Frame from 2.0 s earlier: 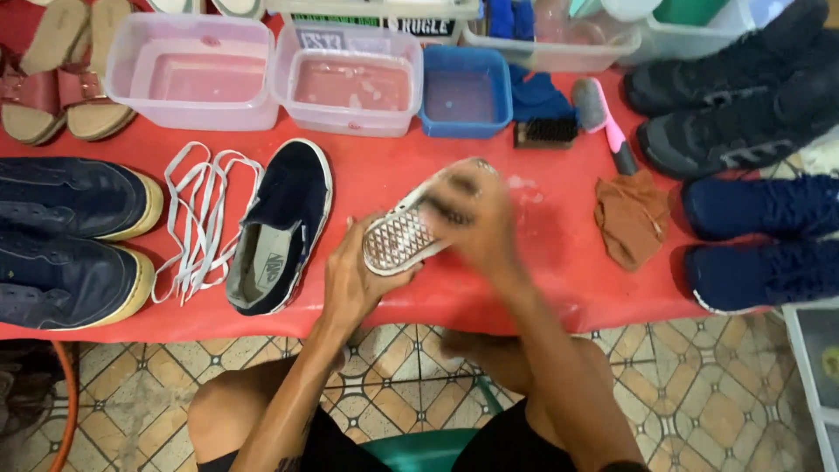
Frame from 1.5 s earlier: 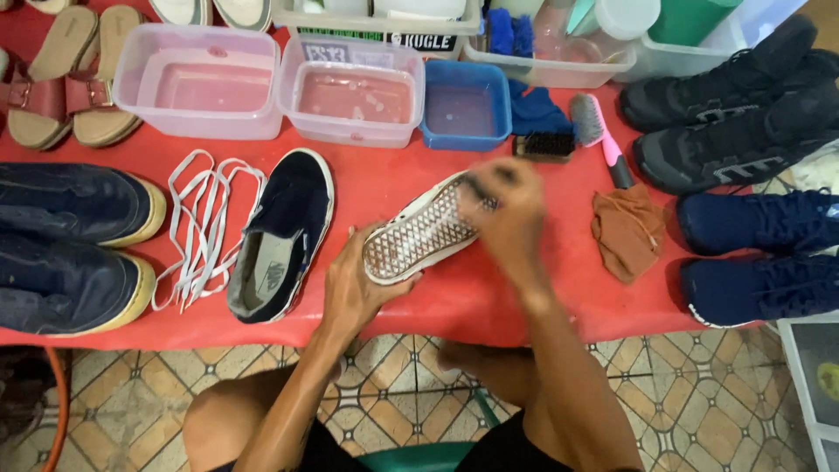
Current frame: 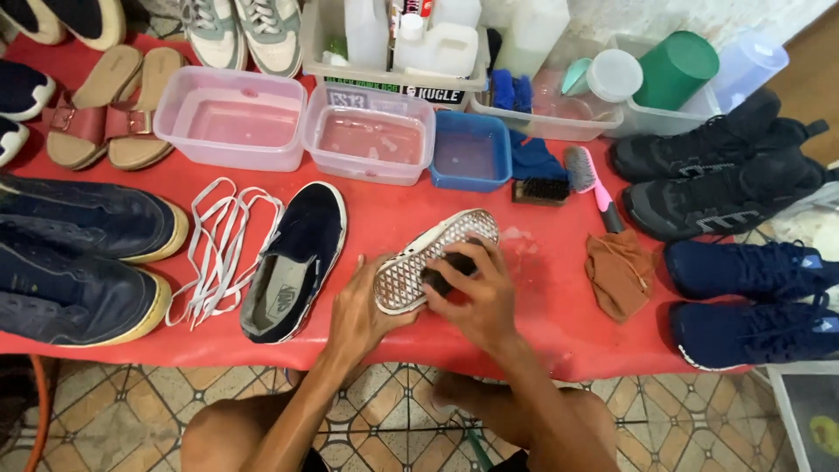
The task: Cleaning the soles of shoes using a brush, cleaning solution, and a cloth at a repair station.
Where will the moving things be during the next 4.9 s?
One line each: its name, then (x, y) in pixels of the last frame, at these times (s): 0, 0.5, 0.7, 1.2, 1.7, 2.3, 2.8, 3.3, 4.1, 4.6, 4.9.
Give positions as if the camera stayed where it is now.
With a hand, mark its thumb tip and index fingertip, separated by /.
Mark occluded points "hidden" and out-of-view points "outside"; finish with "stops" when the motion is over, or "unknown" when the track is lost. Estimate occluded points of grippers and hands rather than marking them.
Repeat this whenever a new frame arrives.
small black scrub brush: (450, 271) (495, 245) (436, 279) (440, 260) (404, 278) (391, 288) (412, 247) (407, 283) (384, 308) (427, 258) (437, 261)
left hand: (424, 314)/(395, 260) (421, 311)/(394, 258) (417, 308)/(391, 254) (415, 308)/(382, 257) (412, 306)/(390, 260) (409, 305)/(394, 266) (416, 312)/(390, 271) (411, 315)/(392, 265) (405, 312)/(394, 276) (412, 315)/(388, 261) (414, 315)/(393, 264)
right hand: (435, 271)/(440, 255) (464, 254)/(476, 238) (415, 286)/(424, 266) (411, 268)/(417, 248) (379, 285)/(382, 264) (369, 300)/(369, 277) (379, 266)/(383, 247) (391, 292)/(391, 268) (371, 317)/(363, 294) (398, 282)/(398, 262) (408, 282)/(409, 262)

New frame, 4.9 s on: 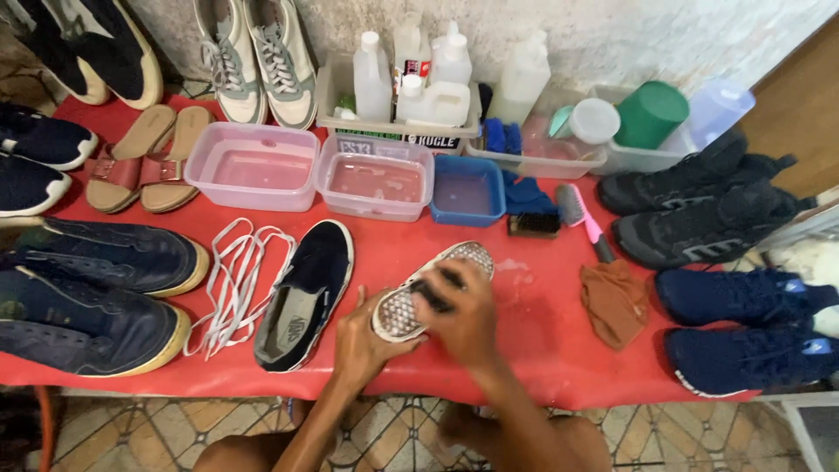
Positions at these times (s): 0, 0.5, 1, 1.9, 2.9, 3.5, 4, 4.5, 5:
small black scrub brush: (438, 288) (407, 330) (465, 280) (402, 334) (400, 337) (449, 285) (458, 284) (478, 268) (472, 282)
left hand: (416, 343)/(397, 294) (420, 352)/(391, 292) (421, 341)/(390, 295) (384, 338)/(391, 293) (396, 335)/(393, 293) (421, 349)/(389, 293) stops
right hand: (411, 308)/(412, 289) (391, 341)/(398, 317) (436, 295)/(441, 276) (387, 339)/(389, 317) (387, 344)/(384, 323) (425, 304)/(443, 274) (436, 294)/(461, 275) (450, 277)/(475, 262) (447, 298)/(464, 281)

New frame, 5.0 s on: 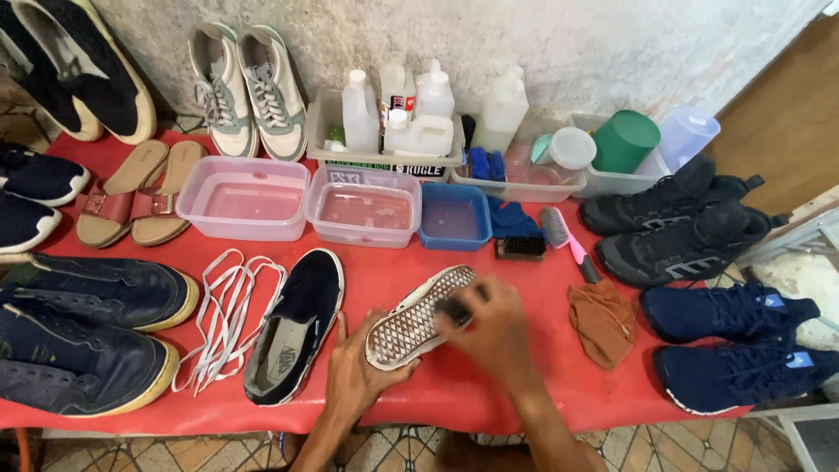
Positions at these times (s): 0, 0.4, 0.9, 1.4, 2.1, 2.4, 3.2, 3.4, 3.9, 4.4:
small black scrub brush: (461, 304) (456, 312) (450, 305) (479, 273) (462, 280) (460, 278) (455, 285) (431, 317) (451, 293) (395, 352)
right hand: (438, 321)/(453, 303) (436, 328)/(451, 305) (437, 318)/(440, 285) (454, 285)/(462, 262) (445, 290)/(453, 263) (439, 299)/(448, 270) (431, 302)/(435, 278) (415, 327)/(421, 295) (422, 312)/(430, 290) (384, 364)/(388, 328)

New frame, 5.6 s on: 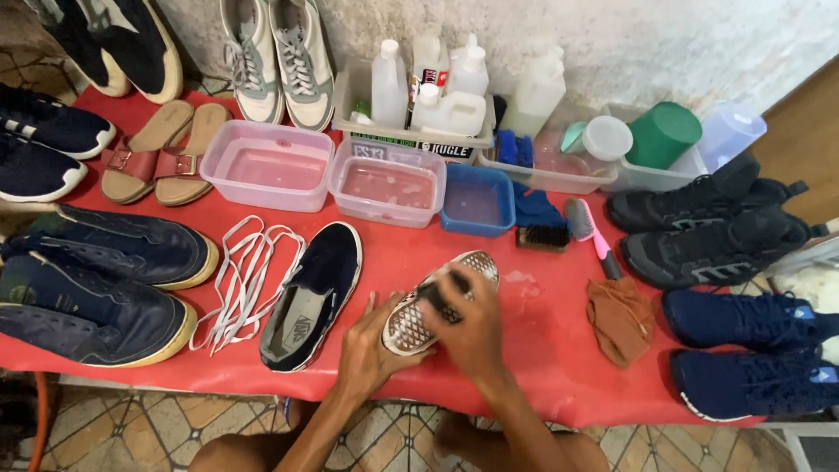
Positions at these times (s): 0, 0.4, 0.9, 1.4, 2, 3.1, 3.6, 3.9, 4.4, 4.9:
small black scrub brush: (444, 294) (460, 286) (423, 321) (450, 309) (510, 268) (502, 259) (444, 300) (481, 280) (416, 332) (432, 311)
left hand: (426, 357)/(402, 296) (425, 351)/(398, 295) (422, 340)/(398, 293) (425, 348)/(395, 293) (428, 349)/(398, 295) (429, 353)/(410, 298) (427, 356)/(408, 299) (432, 357)/(409, 301) (428, 353)/(408, 298) (417, 353)/(405, 296)
right hand: (419, 313)/(430, 280) (432, 303)/(441, 273) (410, 334)/(415, 301) (434, 320)/(439, 291) (481, 282)/(495, 260) (474, 271)/(488, 246) (434, 315)/(438, 286) (458, 294)/(465, 270) (408, 347)/(410, 317) (414, 323)/(417, 291)

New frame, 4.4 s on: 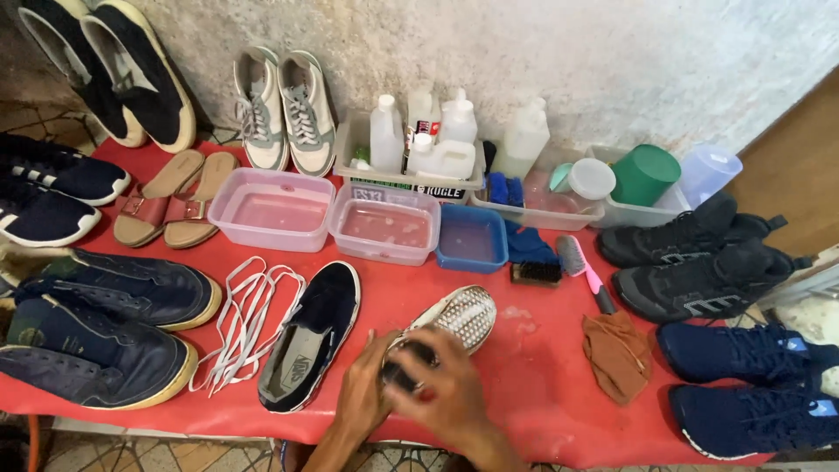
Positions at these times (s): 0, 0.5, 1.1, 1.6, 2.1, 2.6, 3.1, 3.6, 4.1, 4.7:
slip-on sneaker with brown waffle sole: (440, 333) (432, 335) (428, 338) (423, 338) (427, 339) (427, 338) (424, 341) (423, 335) stops
small black scrub brush: (408, 366) (422, 344) (391, 374) (422, 338) (405, 353) (400, 362) (439, 331) (408, 362) (414, 364) (475, 310)
left hand: (421, 388)/(401, 333) (410, 389)/(398, 331) (404, 382)/(397, 334) (416, 389)/(388, 331) (401, 380)/(392, 335) (408, 393)/(396, 336) (417, 389)/(389, 332) (399, 375)/(385, 331) (399, 379)/(384, 330) (412, 378)/(384, 332)
right hand: (400, 381)/(402, 350) (406, 357)/(407, 325) (378, 388)/(377, 357) (400, 355)/(402, 324) (381, 367)/(383, 335) (384, 374)/(389, 343) (413, 345)/(419, 319) (388, 377)/(393, 350) (400, 378)/(402, 350) (448, 326)/(456, 302)

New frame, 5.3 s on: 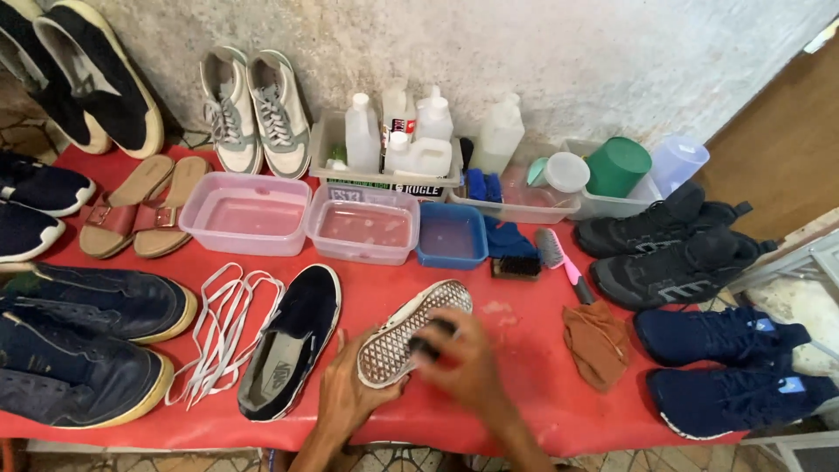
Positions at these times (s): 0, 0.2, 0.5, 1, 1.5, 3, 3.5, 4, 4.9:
small black scrub brush: (433, 338) (482, 293) (470, 282) (473, 288) (424, 330) (477, 289) (466, 296) (454, 300) (459, 293)
left hand: (404, 380)/(374, 328) (407, 379)/(380, 329) (411, 377)/(384, 327) (412, 376)/(383, 326) (409, 379)/(383, 328) (415, 377)/(387, 332) stops
right hand: (425, 349)/(425, 323) (457, 303)/(465, 283) (449, 302)/(456, 279) (449, 296)/(457, 277) (414, 343)/(414, 319) (450, 298)/(460, 279) (443, 306)/(450, 286) (436, 304)/(441, 286) (432, 301)/(441, 282)

